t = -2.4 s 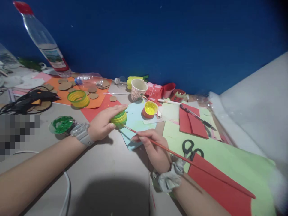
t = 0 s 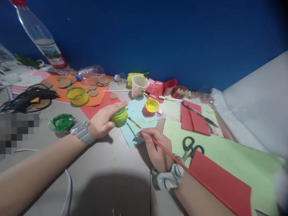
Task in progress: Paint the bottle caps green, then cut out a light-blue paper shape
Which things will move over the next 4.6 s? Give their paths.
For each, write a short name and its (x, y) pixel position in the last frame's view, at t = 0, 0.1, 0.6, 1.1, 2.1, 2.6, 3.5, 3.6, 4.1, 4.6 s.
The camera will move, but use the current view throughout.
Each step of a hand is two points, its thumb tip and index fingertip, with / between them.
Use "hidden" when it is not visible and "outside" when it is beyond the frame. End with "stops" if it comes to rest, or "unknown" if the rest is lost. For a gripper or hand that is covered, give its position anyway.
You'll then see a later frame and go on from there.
long red paintbrush: (181, 164) (184, 162) (205, 148) (198, 149) (186, 152) (187, 146) (187, 150) (188, 147) (188, 150) (189, 145)
left hand: (113, 129)/(130, 105) (112, 131)/(131, 107) (115, 156)/(134, 119) (119, 135)/(131, 106) (107, 126)/(127, 104) (107, 124)/(127, 103) (109, 124)/(127, 104) stops
right hand: (143, 135)/(138, 134) (150, 131)/(145, 134) (169, 120)/(160, 129) (161, 126)/(154, 134) (146, 126)/(143, 132) (148, 125)/(143, 131) (147, 124)/(141, 131) (147, 124)/(142, 130) (148, 124)/(142, 130) (150, 121)/(144, 128)

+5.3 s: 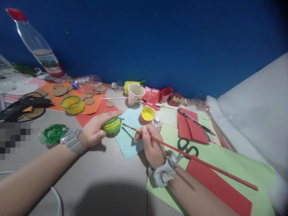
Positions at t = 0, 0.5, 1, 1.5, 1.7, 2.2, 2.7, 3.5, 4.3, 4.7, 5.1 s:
long red paintbrush: (184, 153) (183, 161) (185, 169) (182, 160) (177, 157) (189, 152) (186, 146) (187, 144) (174, 170) (156, 179) (162, 175)
green and yellow painted plastic bottle bottom: (112, 127) (112, 126) (112, 126) (112, 125) (112, 125) (116, 134) (116, 134) (117, 134) (112, 129) stops
left hand: (104, 137)/(123, 113) (104, 134)/(123, 113) (104, 130)/(123, 112) (104, 130)/(123, 112) (103, 130)/(122, 112) (108, 167)/(126, 122) (125, 139)/(124, 113) (120, 152)/(129, 119) (96, 135)/(124, 114) (100, 134)/(123, 114) (100, 133)/(123, 114)
right hand: (144, 130)/(138, 138) (140, 135)/(136, 142) (141, 135)/(137, 142) (142, 132)/(138, 139) (140, 132)/(136, 139) (156, 128)/(148, 134) (156, 126)/(148, 135) (155, 128)/(148, 138) (141, 144)/(135, 148) (136, 154)/(130, 156) (137, 152)/(131, 155)

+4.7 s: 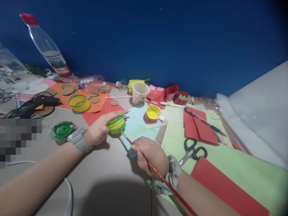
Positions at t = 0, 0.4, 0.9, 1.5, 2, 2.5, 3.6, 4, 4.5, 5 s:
long red paintbrush: (160, 177) (167, 174) (175, 169) (188, 164) (188, 162) (185, 172) (191, 161) (192, 161) (192, 167) (185, 169)
left hand: (105, 130)/(128, 112) (105, 130)/(127, 112) (109, 134)/(129, 113) (110, 132)/(128, 113) (111, 132)/(128, 113) (112, 132)/(129, 113) (111, 131)/(127, 113) (109, 130)/(127, 113) (107, 125)/(127, 112) (106, 122)/(127, 112)
right hand: (140, 151)/(134, 153) (142, 150)/(135, 152) (144, 144)/(138, 146) (147, 137)/(141, 142) (146, 137)/(139, 142) (145, 140)/(139, 144) (150, 135)/(143, 140) (150, 133)/(144, 138) (149, 135)/(143, 139) (146, 140)/(141, 142)

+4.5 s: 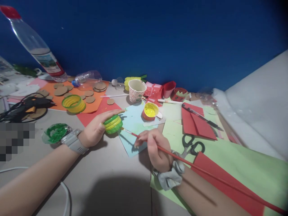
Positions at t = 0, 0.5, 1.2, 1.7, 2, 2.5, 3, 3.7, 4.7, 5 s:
long red paintbrush: (191, 165) (185, 167) (173, 172) (173, 170) (178, 169) (179, 167) (206, 152) (196, 145) (192, 140) (193, 140)
green and yellow painted plastic bottle bottom: (113, 125) (113, 124) (113, 124) (113, 124) (113, 124) (113, 124) (115, 140) (115, 140) (123, 132) (126, 127)
left hand: (103, 126)/(124, 111) (101, 123)/(123, 111) (102, 123)/(123, 111) (103, 124)/(123, 111) (102, 123)/(122, 111) (100, 123)/(122, 111) (115, 168)/(132, 123) (121, 152)/(119, 118) (128, 147)/(132, 115) (126, 141)/(133, 110)
right hand: (147, 133)/(141, 138) (144, 139)/(139, 142) (141, 145)/(136, 148) (142, 144)/(138, 146) (143, 141)/(139, 144) (142, 137)/(138, 141) (159, 127)/(152, 135) (159, 125)/(153, 135) (158, 123)/(153, 132) (159, 123)/(154, 132)

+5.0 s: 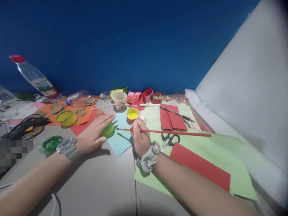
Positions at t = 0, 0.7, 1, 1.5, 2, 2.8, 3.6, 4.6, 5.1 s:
long red paintbrush: (161, 132) (157, 143) (154, 149) (154, 153) (156, 150) (155, 151) (158, 144) (159, 136) (157, 143)
green and yellow painted plastic bottle bottom: (108, 130) (108, 126) (104, 127) (102, 126) (102, 126) (101, 125) (102, 126) stops
left hand: (107, 140)/(116, 116) (105, 130)/(120, 117) (95, 132)/(115, 115) (92, 127)/(114, 114) (91, 126)/(113, 114) (87, 122)/(113, 115) (91, 126)/(113, 116) (95, 129)/(115, 117) (96, 129)/(114, 118)
right hand: (135, 123)/(132, 131) (126, 131)/(124, 138) (121, 135)/(120, 143) (122, 135)/(120, 141) (123, 133)/(121, 138) (124, 132)/(121, 136) (125, 129)/(124, 136) (127, 127)/(125, 134) (125, 129)/(123, 136)

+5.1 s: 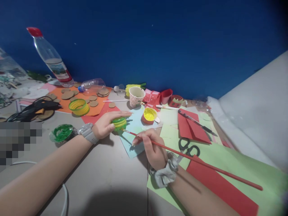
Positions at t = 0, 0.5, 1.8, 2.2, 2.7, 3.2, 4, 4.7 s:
long red paintbrush: (185, 156) (189, 148) (186, 161) (179, 168) (145, 174) (147, 174) (155, 171) (171, 168)
right hand: (145, 131)/(140, 138) (149, 128)/(144, 135) (141, 138)/(137, 143) (142, 141)/(137, 145) (130, 153)/(128, 155) (131, 152)/(129, 156) (137, 144)/(133, 148) (142, 137)/(141, 144)

